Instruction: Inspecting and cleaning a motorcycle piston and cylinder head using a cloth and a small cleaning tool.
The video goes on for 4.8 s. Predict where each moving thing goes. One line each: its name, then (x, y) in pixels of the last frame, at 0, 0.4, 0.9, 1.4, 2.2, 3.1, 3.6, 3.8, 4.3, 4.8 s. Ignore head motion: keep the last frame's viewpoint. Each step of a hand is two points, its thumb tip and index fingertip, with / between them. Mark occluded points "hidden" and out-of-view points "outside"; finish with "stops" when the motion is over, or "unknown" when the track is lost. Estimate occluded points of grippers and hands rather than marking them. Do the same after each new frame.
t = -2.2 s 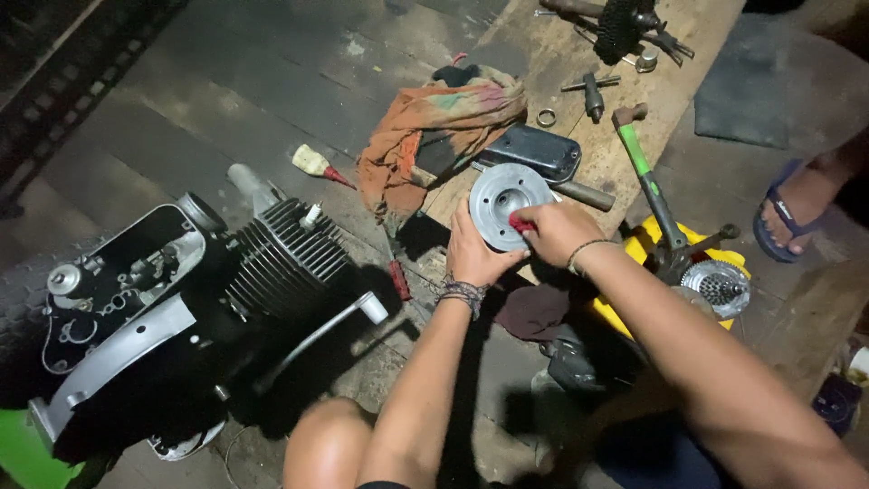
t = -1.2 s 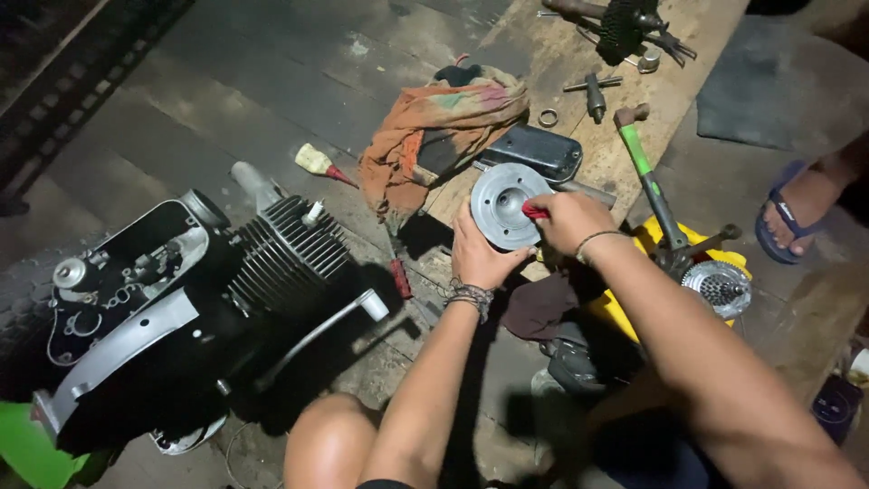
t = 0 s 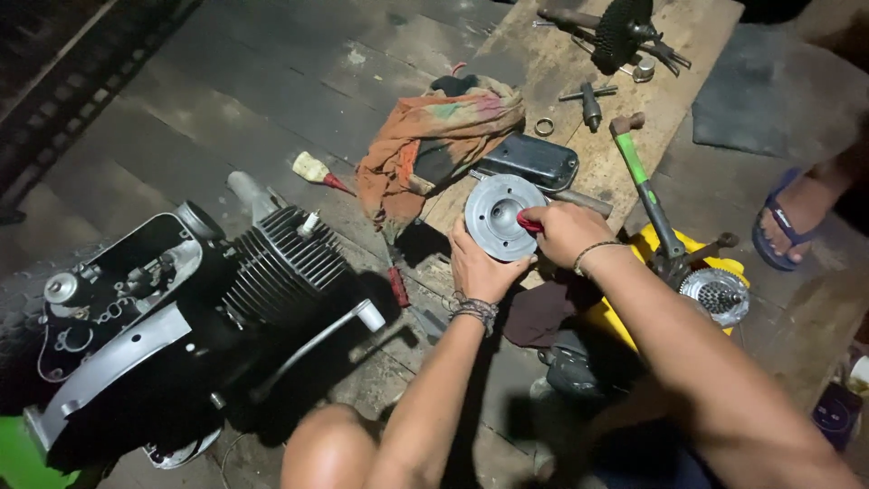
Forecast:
left hand: (529, 256)/(462, 215) (530, 254)/(462, 218) (528, 255)/(463, 218) (528, 257)/(463, 216) (529, 262)/(460, 218) (510, 269)/(457, 194) (515, 271)/(465, 197) (515, 269)/(462, 198) stops
right hand: (541, 234)/(525, 218) (539, 233)/(522, 220) (527, 241)/(513, 231) (533, 242)/(518, 229) (536, 234)/(523, 221) (536, 234)/(521, 222) (533, 239)/(519, 228) (525, 249)/(512, 235) (537, 240)/(522, 226) (534, 242)/(522, 225)

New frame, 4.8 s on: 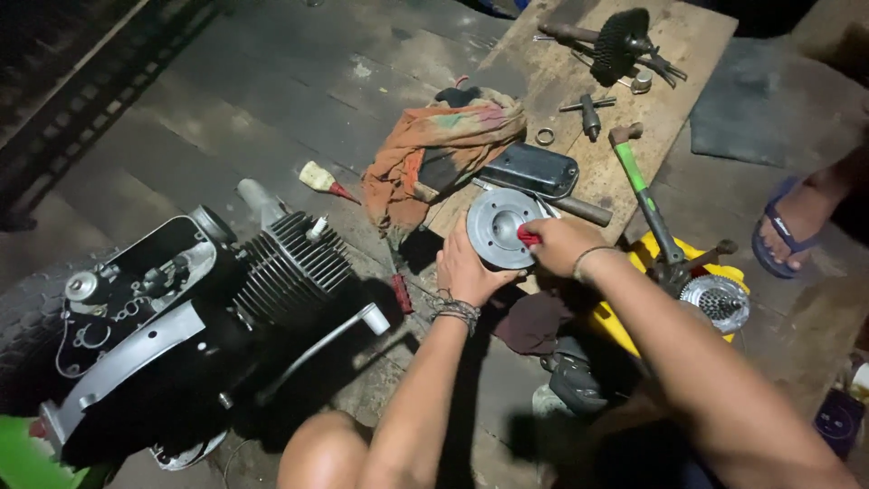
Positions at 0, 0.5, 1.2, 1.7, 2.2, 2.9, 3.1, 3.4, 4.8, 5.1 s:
small red cleaning cloth: (528, 235) (546, 224) (530, 231) (526, 233) (528, 230) (516, 222) (524, 224) (513, 219) (541, 220) (524, 222)
right hand: (534, 248)/(523, 232) (546, 238)/(537, 219) (537, 246)/(526, 233) (534, 248)/(522, 233) (531, 244)/(522, 224) (515, 239)/(513, 216) (522, 238)/(520, 217) (514, 233)/(508, 215) (538, 234)/(535, 217) (531, 235)/(520, 220)

